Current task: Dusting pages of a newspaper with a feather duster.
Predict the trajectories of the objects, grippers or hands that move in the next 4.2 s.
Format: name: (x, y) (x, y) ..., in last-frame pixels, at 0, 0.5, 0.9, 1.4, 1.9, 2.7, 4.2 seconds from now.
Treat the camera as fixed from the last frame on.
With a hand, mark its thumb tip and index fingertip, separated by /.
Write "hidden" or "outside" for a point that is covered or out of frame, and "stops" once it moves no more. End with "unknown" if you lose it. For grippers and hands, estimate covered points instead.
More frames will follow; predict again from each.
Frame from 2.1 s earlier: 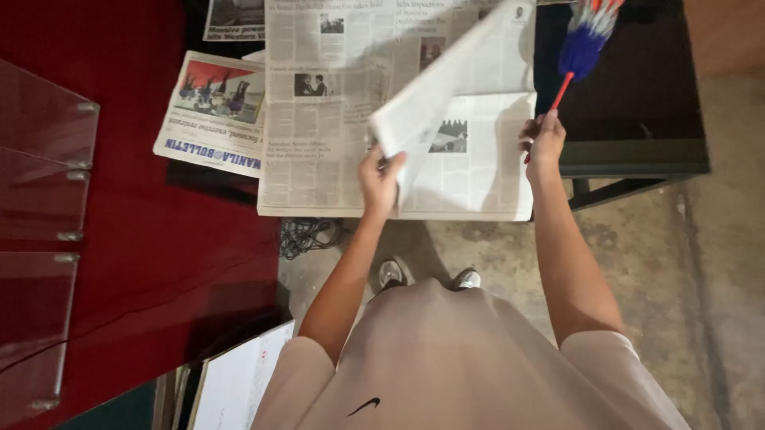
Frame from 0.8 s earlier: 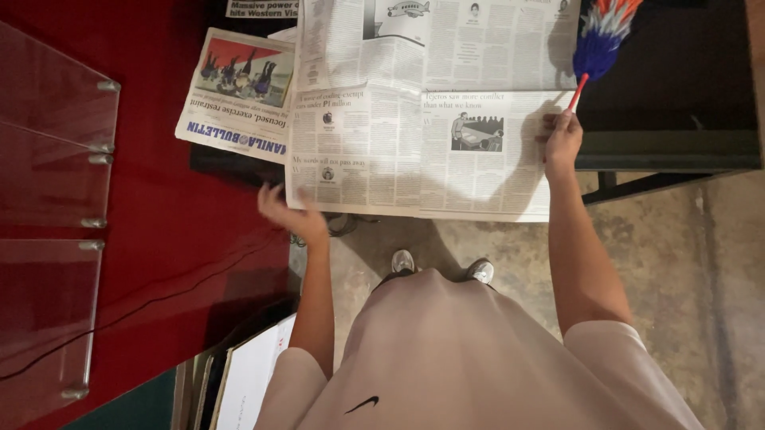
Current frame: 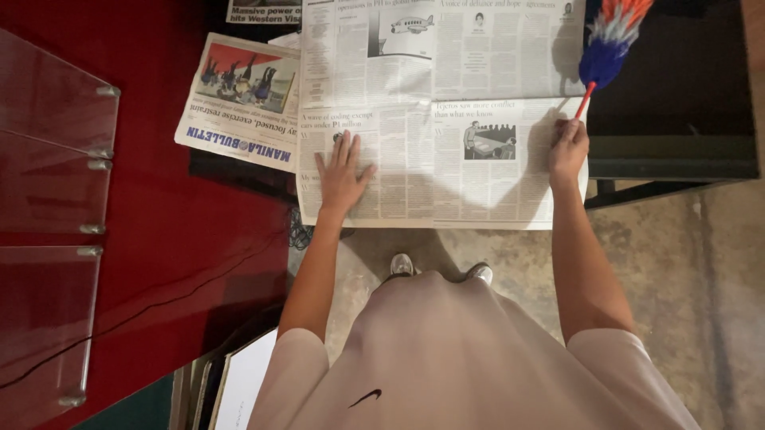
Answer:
multicolored feather duster: (604, 57) (461, 81) (402, 94) (365, 106) (310, 179) (353, 86) (631, 134)
open broadsheet newspaper: (435, 102) (419, 105) stops
left hand: (376, 167)/(357, 135) (466, 150)/(473, 149) (377, 154)/(380, 151) (341, 170)/(345, 178) (322, 234)/(329, 237) (381, 142)/(384, 138) (431, 138)/(456, 114)
right hand: (576, 117)/(559, 125) (472, 158)/(463, 159) (503, 129)/(502, 136) (504, 121)/(502, 125) (496, 116)/(490, 127) (458, 132)/(452, 136) (627, 200)/(615, 216)

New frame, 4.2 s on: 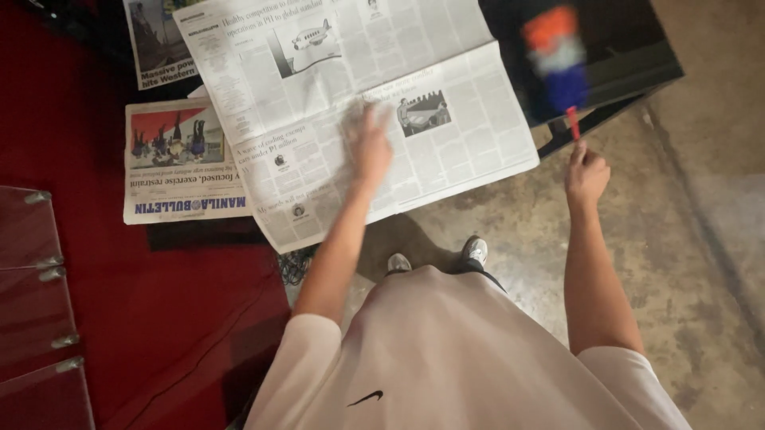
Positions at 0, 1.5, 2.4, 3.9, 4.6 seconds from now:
multicolored feather duster: (563, 74) (568, 16) outside (559, 1) (551, 1)
open broadsheet newspaper: (362, 98) (368, 108) (378, 116) (374, 101) (400, 99)
left hand: (374, 136)/(390, 106) (468, 153)/(455, 151) (439, 134)/(432, 135) (333, 155)/(312, 136) (382, 143)/(340, 108)
right hand: (579, 139)/(574, 156) (561, 75)/(549, 96) (566, 59)/(546, 74) (520, 70)/(511, 83) (533, 84)/(524, 103)

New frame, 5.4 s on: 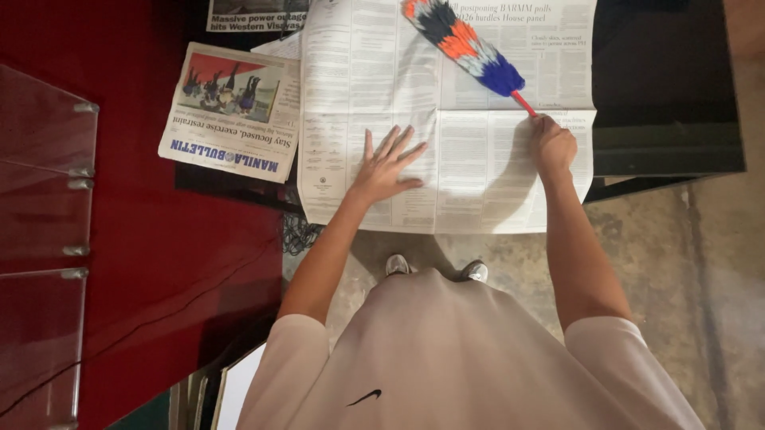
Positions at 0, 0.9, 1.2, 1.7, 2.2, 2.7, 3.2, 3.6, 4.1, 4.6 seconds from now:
multicolored feather duster: (484, 64) (417, 90) (355, 90) (326, 104) (325, 158) (276, 163) (383, 66) (463, 61) (484, 121) (595, 126)
left hand: (424, 188)/(425, 144) (392, 144)/(397, 148) (334, 145)/(337, 143) (324, 168)/(326, 167) (327, 214)/(335, 218) (306, 207)/(318, 213) (426, 131)/(424, 122) (440, 140)/(444, 103) (444, 138)/(444, 100) (445, 130)/(447, 102)
right hand: (539, 117)/(540, 123) (494, 139)/(498, 135) (501, 140)/(502, 138) (504, 137)/(506, 138) (499, 127)/(500, 126) (490, 126)/(488, 126) (434, 142)/(425, 142) (495, 138)/(494, 139) (533, 185)/(534, 187) (593, 195)/(593, 207)

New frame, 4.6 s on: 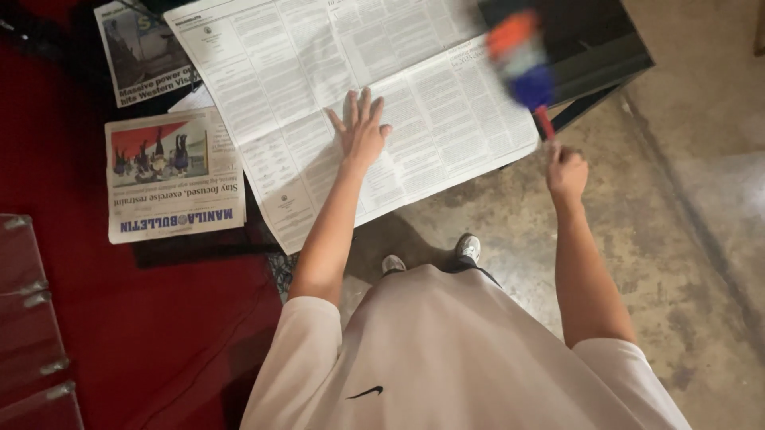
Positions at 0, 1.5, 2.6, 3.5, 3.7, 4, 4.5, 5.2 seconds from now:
multicolored feather duster: (528, 76) outside (505, 16) outside (459, 15) (484, 15) (487, 18) (425, 37)
open broadsheet newspaper: (361, 88) (348, 119) (379, 103) (380, 96) (378, 88) (396, 89) (400, 88) (408, 100)
left hand: (390, 128)/(382, 99) (452, 183)/(455, 180) (328, 198)/(323, 195) (303, 153)/(295, 150) (325, 110)/(311, 91) (341, 122)/(320, 103) (345, 130)/(315, 105) (426, 183)/(389, 121)
right hand: (549, 143)/(552, 153) (522, 62)/(516, 85) (509, 81)/(498, 98) (495, 76)/(489, 74) (487, 80)/(486, 73) (508, 84)/(509, 72) (511, 87)/(510, 89) (495, 77)/(499, 74)

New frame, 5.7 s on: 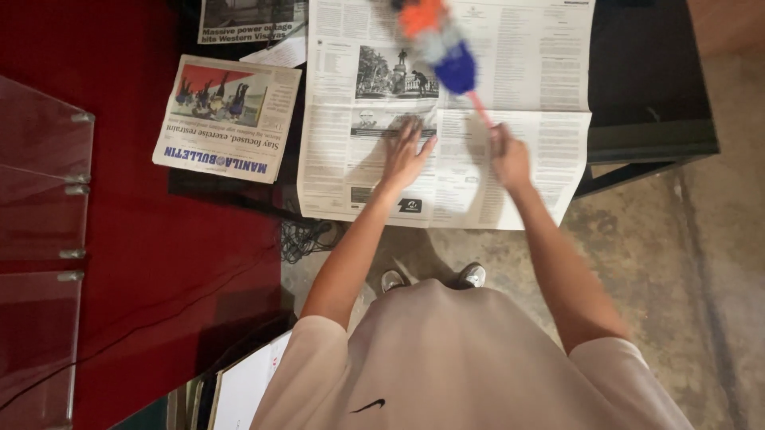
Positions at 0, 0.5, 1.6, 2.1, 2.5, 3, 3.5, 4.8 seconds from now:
multicolored feather duster: (447, 57) (370, 80) (366, 79) (391, 93) (436, 102) (401, 111) (365, 101) (463, 54)
open broadsheet newspaper: (440, 110) (440, 110) (437, 97) (442, 87) stops
left hand: (435, 137)/(422, 116) (396, 132)/(398, 128) (370, 140)/(379, 140) (379, 147)/(381, 149) (396, 153)/(395, 146) (372, 172)/(375, 176) (349, 166)/(360, 183) (450, 150)/(445, 111)
right hand: (494, 129)/(498, 126) (528, 132)/(544, 121) (580, 75)/(589, 58) (558, 85)/(576, 64) (501, 134)/(508, 110) (513, 129)/(522, 108) (516, 131)/(523, 107) (507, 135)/(507, 137)

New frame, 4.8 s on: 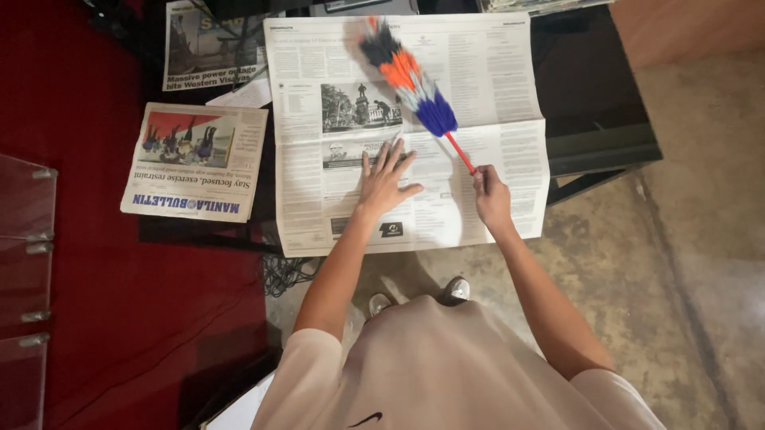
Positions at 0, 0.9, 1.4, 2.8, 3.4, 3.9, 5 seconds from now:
multicolored feather duster: (424, 100) (467, 161) (544, 163) (596, 76) (615, 78) (561, 80) (541, 95)
open broadsheet newspaper: (409, 131) (409, 131) (409, 131) (430, 151) (438, 161) (423, 158) (454, 160)
left hand: (424, 189)/(415, 153) (418, 183)/(405, 147) (415, 172)/(412, 148) (489, 248)/(501, 240) (454, 197)/(454, 194) (323, 251)/(325, 254) (396, 164)/(373, 139)
right hand: (477, 172)/(477, 173) (534, 218)/(538, 221) (574, 233)/(579, 245) (583, 144)/(567, 160) (585, 143)/(570, 158) (550, 146)/(536, 159) (552, 165)/(551, 158)

